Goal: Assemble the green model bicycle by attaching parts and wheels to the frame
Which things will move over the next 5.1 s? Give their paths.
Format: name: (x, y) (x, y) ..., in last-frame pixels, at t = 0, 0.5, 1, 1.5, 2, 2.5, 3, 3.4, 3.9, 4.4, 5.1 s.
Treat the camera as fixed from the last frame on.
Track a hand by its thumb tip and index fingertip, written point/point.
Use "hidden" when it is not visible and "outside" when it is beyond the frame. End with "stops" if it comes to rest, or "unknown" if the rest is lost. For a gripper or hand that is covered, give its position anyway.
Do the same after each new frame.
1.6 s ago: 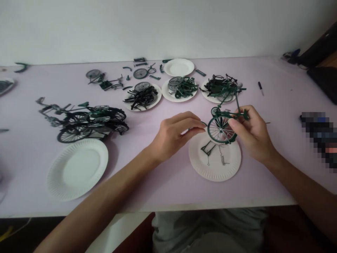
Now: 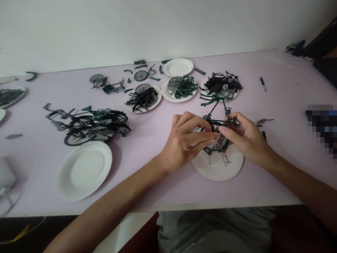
partly assembled green model bicycle: (217, 124) (218, 123) (218, 123) (218, 123) (218, 123) (218, 123) (223, 117) (241, 100) (238, 102) (234, 105) (222, 119)
left hand: (215, 139)/(218, 138) (216, 141)/(219, 138) (215, 141)/(218, 139) (216, 143)/(219, 140) (218, 142)/(215, 139) (215, 140)/(216, 140) (212, 138)/(215, 136) (219, 148)/(222, 146) (215, 143)/(214, 145) (212, 140)/(217, 140) (213, 138)/(218, 133)
right hand: (218, 127)/(223, 125) (218, 128)/(223, 125) (218, 128)/(223, 126) (218, 129)/(224, 127) (219, 129)/(225, 127) (218, 129)/(223, 126) (223, 121)/(229, 121) (243, 106)/(249, 106) (240, 110)/(247, 109) (235, 112)/(244, 112) (221, 124)/(226, 121)

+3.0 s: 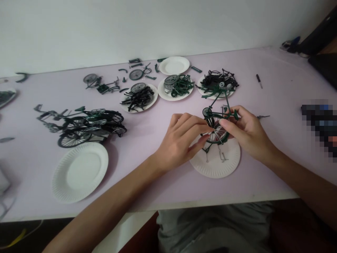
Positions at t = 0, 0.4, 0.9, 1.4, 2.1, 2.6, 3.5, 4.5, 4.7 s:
partly assembled green model bicycle: (219, 115) (236, 96) (233, 99) (230, 102) (218, 116) (216, 119) (214, 122) stops
left hand: (208, 135)/(211, 133) (216, 145)/(218, 144) (212, 140)/(211, 143) (208, 138)/(213, 138) (209, 136)/(214, 130) (213, 141)/(215, 135) (216, 142)/(213, 138) (210, 138)/(216, 136) (210, 138)/(216, 134)
right hand: (219, 119)/(225, 118) (238, 103)/(244, 103) (235, 106)/(243, 106) (230, 109)/(239, 108) (217, 121)/(222, 118) (216, 125)/(222, 121) (212, 129)/(217, 119) stops

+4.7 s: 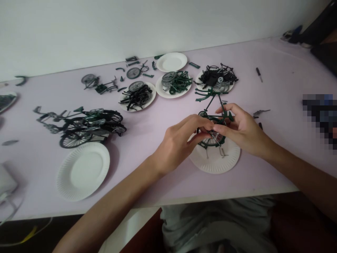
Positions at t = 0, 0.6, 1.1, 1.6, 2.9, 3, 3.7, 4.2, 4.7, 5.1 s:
left hand: (209, 134)/(215, 129) (207, 131)/(211, 123) (211, 138)/(207, 135) (210, 137)/(213, 128) (212, 138)/(212, 138) (213, 139)/(213, 139) (212, 137)/(212, 136) (212, 138)/(212, 136) (213, 141)/(212, 139) (213, 142)/(213, 141)
right hand: (211, 126)/(216, 114) (212, 126)/(216, 114) (211, 126)/(216, 114) (212, 126)/(215, 114) (210, 129)/(214, 117) (210, 129)/(215, 117) (212, 128)/(214, 117) (211, 128)/(214, 120) (210, 130)/(210, 124) (210, 130)/(211, 124)

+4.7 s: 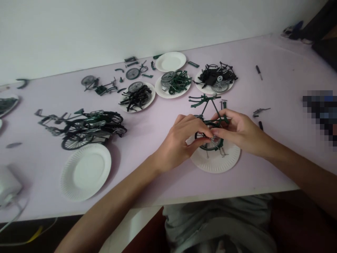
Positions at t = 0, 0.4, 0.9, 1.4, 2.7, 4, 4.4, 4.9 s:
left hand: (212, 140)/(212, 139) (213, 141)/(213, 140) (215, 143)/(215, 141) (214, 141)/(214, 140) (213, 141)/(213, 143) (213, 138)/(214, 138) (213, 131)/(209, 131) (215, 133)/(210, 132)
right hand: (209, 130)/(210, 123) (210, 130)/(210, 123) (209, 130)/(210, 123) (210, 129)/(210, 122) (210, 129)/(209, 122) (211, 127)/(211, 119) (213, 123)/(214, 115) (211, 124)/(214, 116)

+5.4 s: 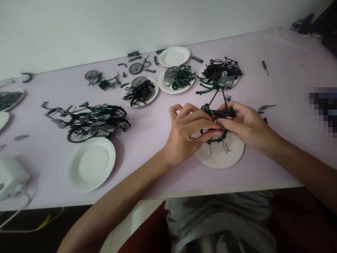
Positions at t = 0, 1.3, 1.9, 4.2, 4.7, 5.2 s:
partly assembled green model bicycle: (216, 112) (212, 117) (218, 116) (205, 100) (209, 103) (210, 106)
left hand: (223, 131)/(216, 129) (219, 133)/(221, 135) (224, 134)/(227, 131) (203, 108)/(194, 98) (206, 111)/(196, 101) (210, 112)/(197, 102)

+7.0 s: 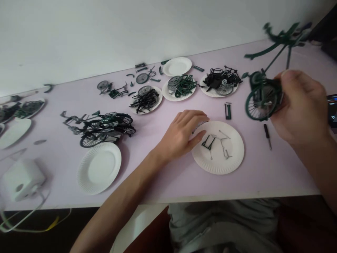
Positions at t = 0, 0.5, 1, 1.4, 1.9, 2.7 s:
partly assembled green model bicycle: (271, 76) (320, 66) (287, 81) (265, 91) (225, 125) (222, 129)
left hand: (206, 132)/(211, 121) (207, 137)/(215, 127) (203, 136)/(208, 124) (213, 147)/(218, 130) (207, 131)/(213, 120) (212, 135)/(210, 135)
right hand: (277, 77)/(275, 84) outside/(319, 69) unknown

